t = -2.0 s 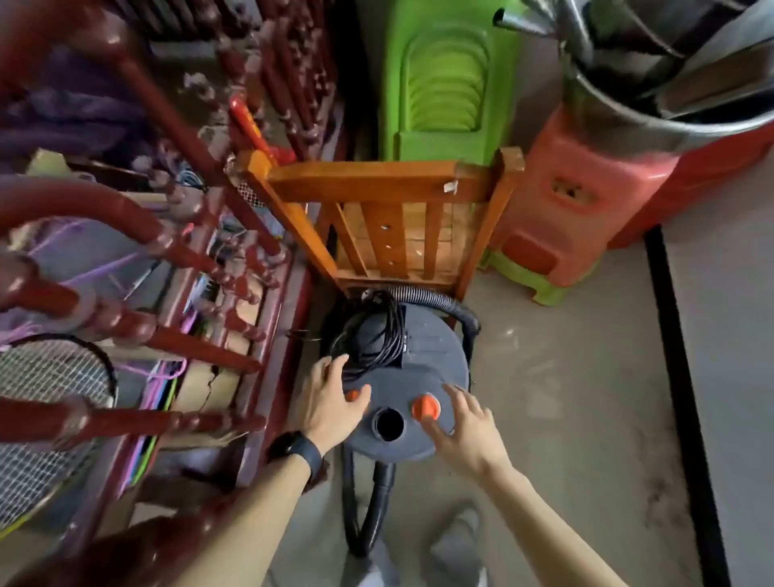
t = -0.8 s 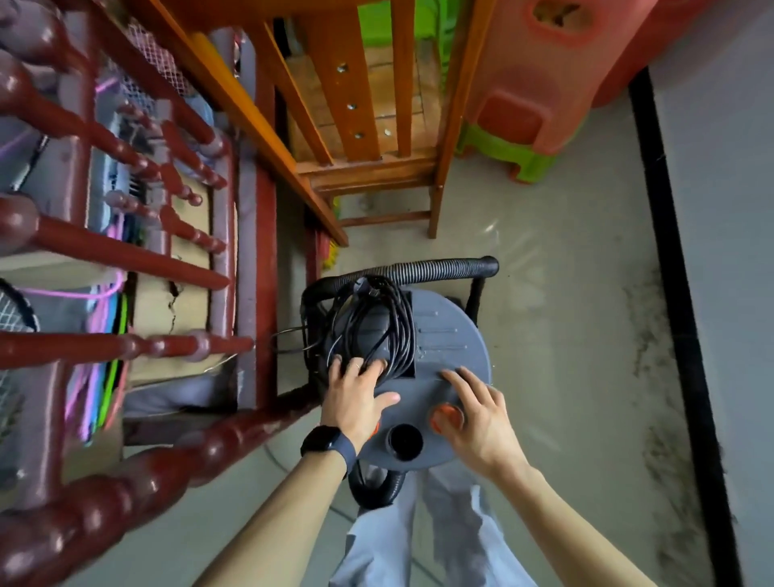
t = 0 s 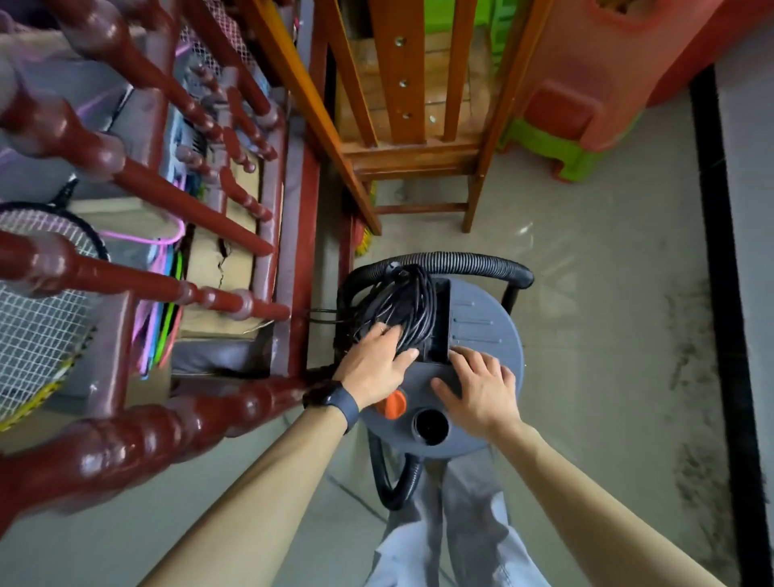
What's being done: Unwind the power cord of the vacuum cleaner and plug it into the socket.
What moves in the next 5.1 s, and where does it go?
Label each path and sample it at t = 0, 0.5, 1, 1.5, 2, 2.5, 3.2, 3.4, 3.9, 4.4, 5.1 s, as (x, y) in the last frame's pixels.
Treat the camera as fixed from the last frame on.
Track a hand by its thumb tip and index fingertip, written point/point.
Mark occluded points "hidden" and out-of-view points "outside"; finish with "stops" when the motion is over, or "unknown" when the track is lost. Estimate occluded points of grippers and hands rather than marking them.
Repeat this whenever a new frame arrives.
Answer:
black power cord: (397, 309) (307, 317) (244, 423) (278, 474) outside outside outside outside outside outside outside
left hand: (413, 348)/(398, 338) (318, 329)/(318, 343) (190, 394)/(231, 412) (189, 529)/(211, 466) outside outside outside outside outside outside outside
right hand: (435, 379)/(448, 351) (434, 367)/(442, 374) (407, 360)/(399, 382) (514, 135)/(451, 256) outside outside outside outside outside outside outside

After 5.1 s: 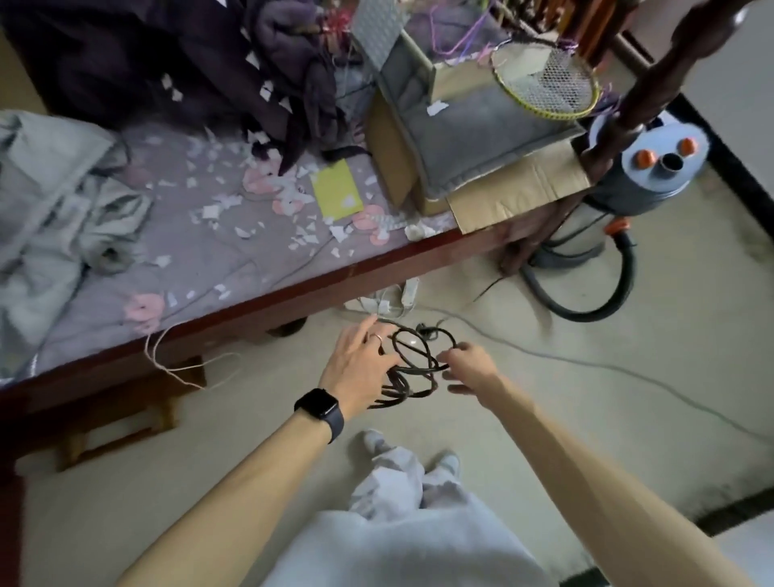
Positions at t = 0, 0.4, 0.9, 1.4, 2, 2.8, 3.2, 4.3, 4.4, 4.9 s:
black power cord: (409, 361) (380, 368) (385, 342) (402, 341) (416, 349) (386, 340) (385, 337) (404, 328) stops
white power strip: (410, 292) (410, 292) (410, 292) (410, 292) (410, 292) (410, 292) (410, 292) (434, 295) stops
left hand: (376, 365)/(397, 362) (353, 358)/(379, 344) (329, 296)/(335, 296) (384, 338)/(384, 317) (425, 349)/(428, 340) (384, 324)/(385, 320) (404, 302)/(400, 301) (437, 289)/(442, 295) stops
right hand: (442, 359)/(442, 359) (516, 344)/(524, 332) (480, 339)/(488, 336) (506, 338)/(506, 336) (483, 363)/(479, 360) (430, 320)/(432, 324) (439, 304)/(436, 313) (447, 300)/(447, 305) stops

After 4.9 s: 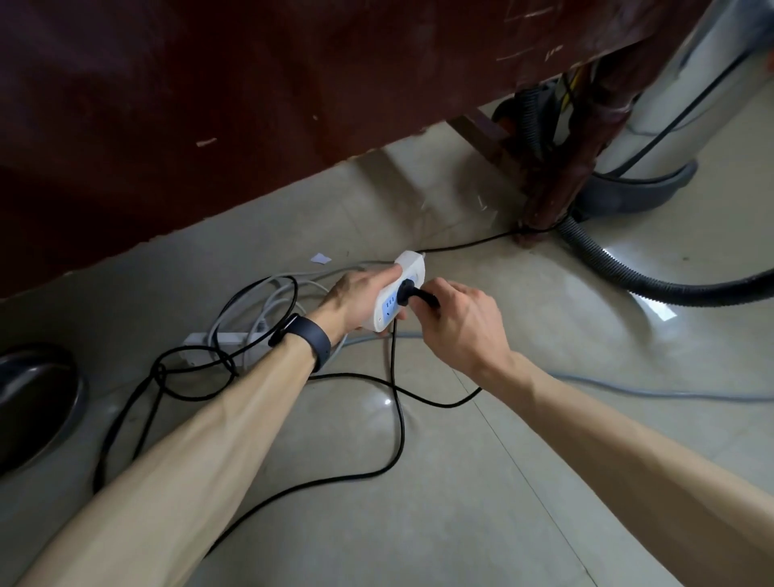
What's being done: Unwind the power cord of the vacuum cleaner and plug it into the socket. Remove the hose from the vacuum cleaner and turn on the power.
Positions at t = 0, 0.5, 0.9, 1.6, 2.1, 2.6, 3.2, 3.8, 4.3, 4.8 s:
grey canister vacuum cleaner: (677, 115) (677, 115) (677, 115) (677, 115) (677, 115) (677, 115) (667, 80) (702, 35) outside outside
black power cord: (345, 379) (350, 376) (367, 403) (426, 404) (426, 404) (426, 404) (426, 404) (426, 404) hidden hidden
black vacuum hose with brush nozzle: (671, 290) (671, 290) (671, 290) (671, 290) (671, 290) (671, 290) (510, 87) (487, 115) (487, 131) (507, 73)
white power strip: (398, 290) (375, 295) (385, 290) hidden hidden hidden hidden hidden hidden hidden
left hand: (402, 265)/(411, 286) (372, 321)/(365, 299) (381, 336)/(382, 313) unknown
right hand: (418, 294)/(426, 298) (409, 351)/(411, 323) (471, 364)/(464, 344) unknown

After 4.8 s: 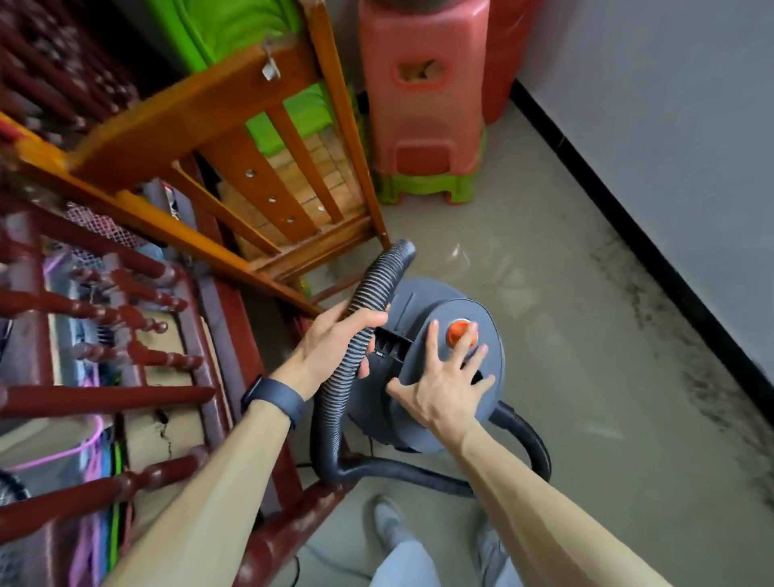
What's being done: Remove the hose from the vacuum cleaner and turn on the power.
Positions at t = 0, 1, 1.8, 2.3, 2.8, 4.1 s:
grey canister vacuum cleaner: (423, 363) (395, 359) (395, 359) (395, 359) (395, 359) (398, 348)
black vacuum hose with brush nozzle: (351, 351) (607, 447) (685, 394) outside (773, 372) (574, 406)
left hand: (384, 314)/(388, 312) outside/(723, 451) outside outside outside (446, 314)/(420, 313)
right hand: (389, 380)/(438, 323) outside outside outside outside (620, 385)/(637, 381)

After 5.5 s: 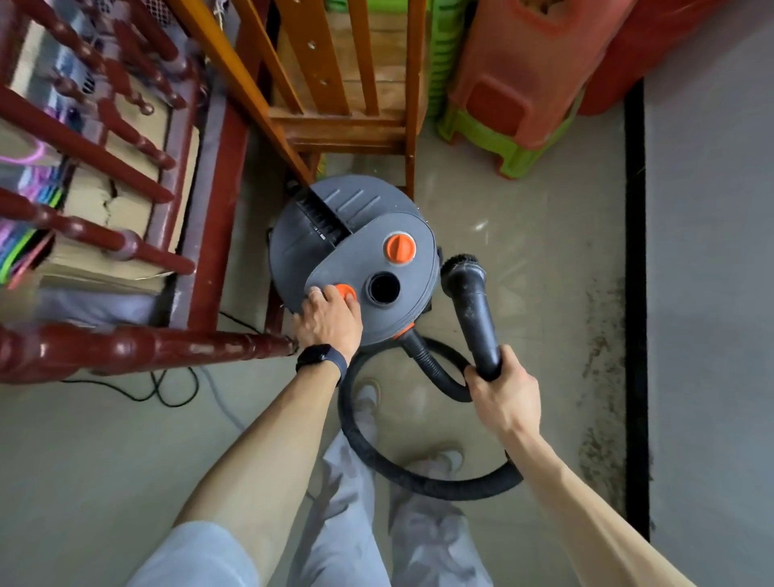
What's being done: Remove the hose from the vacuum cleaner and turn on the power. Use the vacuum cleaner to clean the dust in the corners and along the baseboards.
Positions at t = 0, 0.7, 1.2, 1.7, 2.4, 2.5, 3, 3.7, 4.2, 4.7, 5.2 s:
black vacuum hose with brush nozzle: (487, 363) (676, 414) outside (738, 429) (617, 286) (605, 278) (573, 266) (605, 264) (582, 220) (598, 171) (600, 157)
left hand: (348, 305)/(332, 310) (413, 288)/(405, 285) (689, 515)/(693, 474) (641, 440)/(636, 425) (568, 303)/(564, 295) (557, 295)/(554, 286) (541, 296)/(536, 286) (556, 282)/(557, 270) (541, 239)/(542, 231) (565, 203)/(567, 190) (568, 190)/(572, 175)
right hand: (475, 369)/(488, 370) (642, 388)/(664, 399) outside (764, 400)/outside (605, 276)/(597, 282) (594, 269)/(585, 276) (566, 262)/(561, 266) (597, 257)/(588, 261) (575, 213)/(569, 221) (589, 175)/(589, 178) (590, 161)/(588, 165)

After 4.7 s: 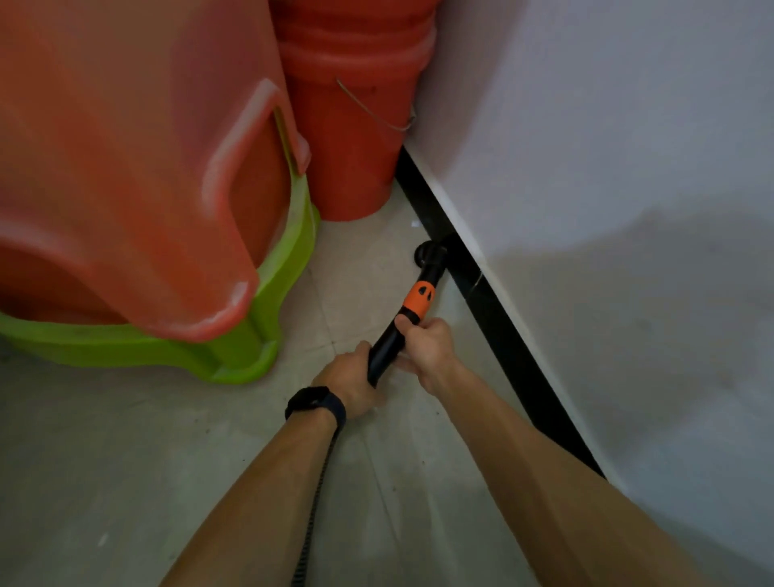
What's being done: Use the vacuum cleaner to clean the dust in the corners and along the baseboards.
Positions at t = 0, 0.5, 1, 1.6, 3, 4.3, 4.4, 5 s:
black vacuum hose with brush nozzle: (411, 309) (403, 279) (424, 372) (417, 366) (368, 256) (452, 468) (454, 485) (382, 478)
left hand: (381, 394)/(373, 364) (377, 359)/(370, 327) (378, 478)/(392, 436) (359, 433)/(364, 403) (360, 327)/(352, 317) outside/(406, 568) outside/(404, 560) outside/(314, 578)
right hand: (398, 320)/(403, 327) (390, 291)/(391, 298) (398, 379)/(406, 381) (417, 392)/(439, 386) (406, 432)/(445, 369) (439, 470)/(446, 465) (437, 491)/(445, 482) (352, 492)/(362, 484)

